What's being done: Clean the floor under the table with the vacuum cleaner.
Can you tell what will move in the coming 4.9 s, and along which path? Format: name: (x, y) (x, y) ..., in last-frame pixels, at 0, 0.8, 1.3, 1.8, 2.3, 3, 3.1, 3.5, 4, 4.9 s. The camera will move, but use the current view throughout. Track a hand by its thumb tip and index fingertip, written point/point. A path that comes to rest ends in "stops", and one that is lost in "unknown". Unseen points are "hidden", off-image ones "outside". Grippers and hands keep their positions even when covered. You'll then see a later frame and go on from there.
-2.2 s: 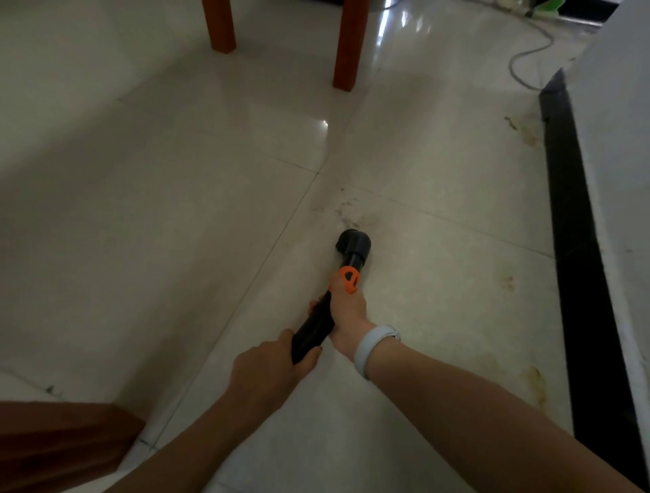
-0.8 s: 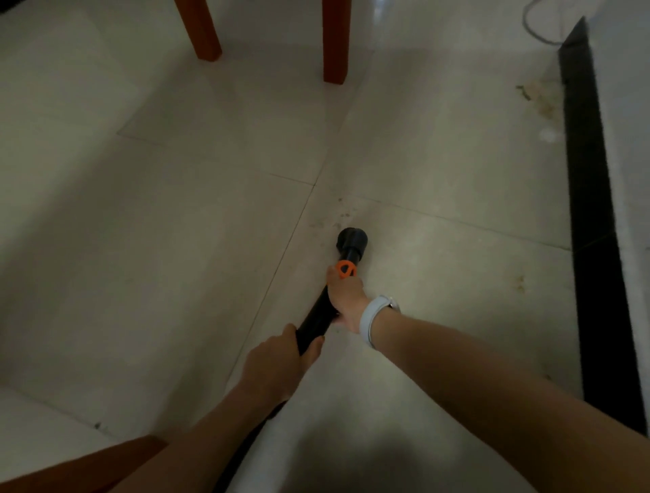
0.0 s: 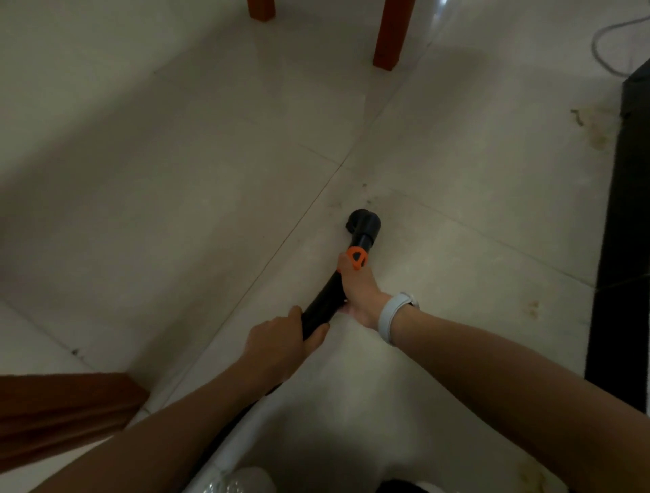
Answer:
black vacuum hose with orange-collared nozzle: (325, 304) (273, 300) (189, 317) (200, 322) (237, 306) (307, 256) (309, 246) (330, 208) (314, 228) (343, 222)
left hand: (326, 321)/(300, 324) (279, 312)/(257, 324) (192, 330)/(194, 353) (198, 336)/(203, 359) (237, 316)/(237, 337) (310, 261)/(310, 285) (311, 254)/(312, 277) (335, 210)/(333, 242) (317, 234)/(315, 267) (349, 223)/(343, 255)
right hand: (338, 257)/(339, 265) (276, 244)/(291, 256) (179, 259)/(195, 272) (204, 267)/(215, 281) (254, 253)/(252, 268) (313, 204)/(318, 220) (315, 198)/(318, 215) (336, 164)/(332, 181) (323, 186)/(321, 197) (359, 178)/(353, 191)

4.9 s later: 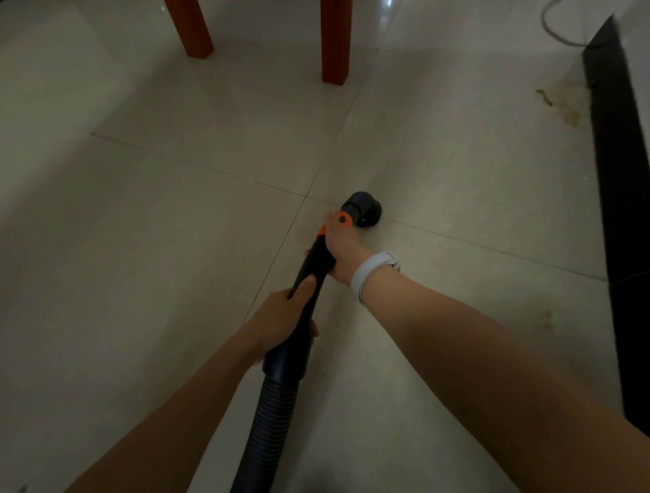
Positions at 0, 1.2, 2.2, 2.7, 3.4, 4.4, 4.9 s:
black vacuum hose with orange-collared nozzle: (313, 269) (318, 278) (354, 316) (209, 406) (185, 457) (214, 446) (331, 330)
left hand: (318, 275)/(319, 310) (323, 290)/(314, 317) (363, 335)/(344, 356) (202, 417)/(209, 459) (181, 470)/outside (214, 466)/(212, 486) (341, 370)/(327, 355)
right hand: (323, 214)/(319, 231) (334, 223)/(323, 240) (386, 260)/(372, 270) (221, 339)/(214, 362) (200, 389)/(191, 413) (231, 373)/(226, 387) (351, 249)/(338, 264)

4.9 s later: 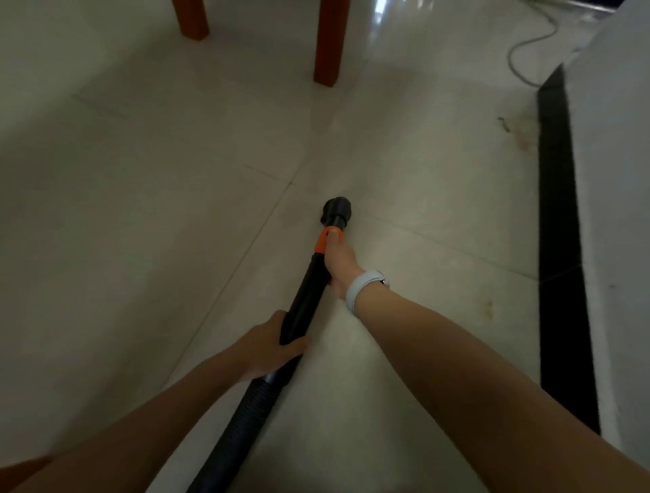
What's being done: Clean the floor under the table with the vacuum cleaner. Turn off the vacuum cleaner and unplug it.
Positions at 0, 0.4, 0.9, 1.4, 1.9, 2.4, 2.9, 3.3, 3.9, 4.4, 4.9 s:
black vacuum hose with orange-collared nozzle: (306, 300) (331, 250) (383, 204) (408, 241) (458, 363) hidden hidden hidden hidden hidden hidden
left hand: (313, 333)/(300, 323) (338, 261)/(322, 268) (379, 216)/(363, 217) (403, 254)/(387, 247) (454, 392)/(425, 367) unknown
right hand: (330, 230)/(316, 243) (332, 216)/(333, 223) (402, 157)/(396, 169) (433, 195)/(426, 206) (491, 307)/(467, 320) unknown

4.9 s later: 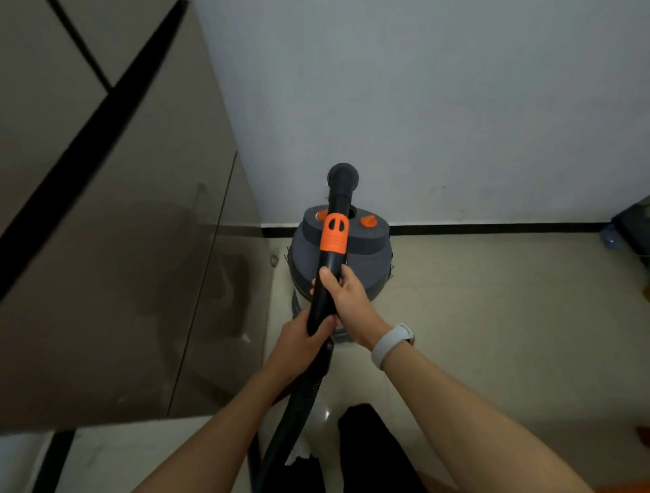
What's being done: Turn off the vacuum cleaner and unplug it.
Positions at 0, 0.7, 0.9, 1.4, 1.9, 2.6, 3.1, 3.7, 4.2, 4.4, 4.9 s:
black vacuum hose with orange-collared nozzle: (321, 310) (347, 205) (332, 201) (305, 221) (327, 245) (332, 247) (333, 243) (366, 237) (383, 168) (377, 160) (322, 161)
left hand: (330, 319)/(330, 320) (356, 206)/(351, 210) (342, 201)/(340, 205) (313, 220)/(314, 223) (333, 239)/(332, 246) (335, 239)/(333, 246) (338, 235)/(339, 244) (347, 231)/(352, 235) (402, 166)/(372, 167) (395, 157)/(371, 156) (344, 170)/(324, 174)
right hand: (318, 269)/(318, 268) (344, 179)/(342, 184) (333, 182)/(330, 186) (338, 205)/(329, 203) (333, 218)/(323, 221) (369, 221)/(365, 225) (371, 223)/(360, 226) (394, 244)/(379, 235) (389, 169)/(370, 162) (382, 163)/(367, 149) (330, 142)/(315, 130)

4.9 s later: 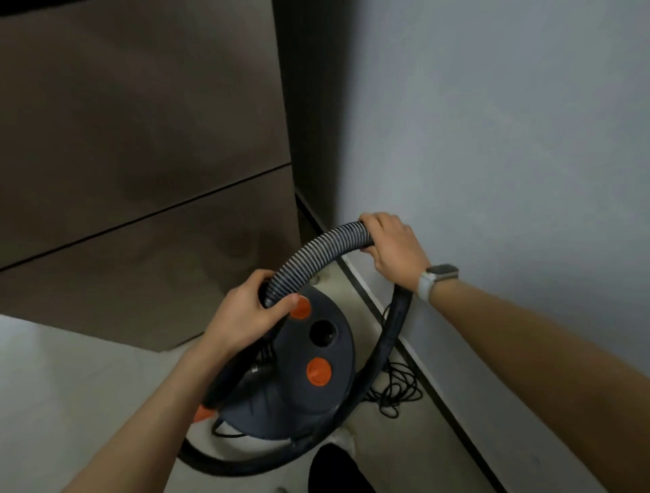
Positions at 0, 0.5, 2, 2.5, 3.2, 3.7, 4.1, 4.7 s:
black vacuum hose with orange-collared nozzle: (310, 257) (186, 289) (181, 390) (184, 379) (217, 433) stops
black power cord with plug: (397, 384) (397, 384) (397, 384) (397, 384) (397, 384) (397, 384) (397, 384) (395, 365)
left hand: (296, 296)/(281, 273) (188, 313)/(186, 318) (201, 404)/(202, 402) (207, 404)/(184, 388) (183, 396)/(163, 375) (304, 324)/(295, 292) (393, 307)/(387, 281) (376, 318)/(367, 293)
right hand: (364, 248)/(363, 218) (238, 277)/(227, 249) (190, 380)/(187, 353) (193, 379)/(195, 332) (198, 357)/(197, 330) (339, 316)/(342, 298) (405, 312)/(406, 311) (398, 296)/(393, 298)

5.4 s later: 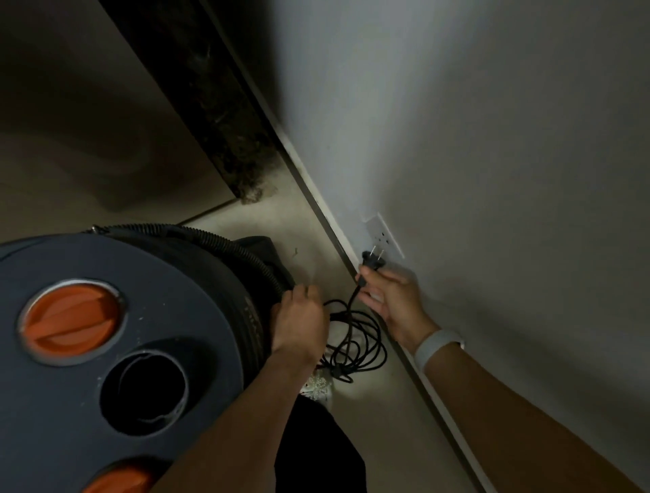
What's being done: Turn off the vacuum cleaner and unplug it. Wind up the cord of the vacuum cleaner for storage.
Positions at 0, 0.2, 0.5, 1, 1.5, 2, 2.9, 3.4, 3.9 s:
black power cord with plug: (353, 335) (359, 322) (375, 344) (301, 470) (381, 490) outside (229, 169) (48, 254) (103, 253)
left hand: (322, 300)/(316, 285) (354, 342)/(357, 307) (375, 427)/(379, 440) unknown
right hand: (359, 272)/(356, 269) (370, 287)/(366, 287) (459, 375)/(445, 382) outside outside unknown

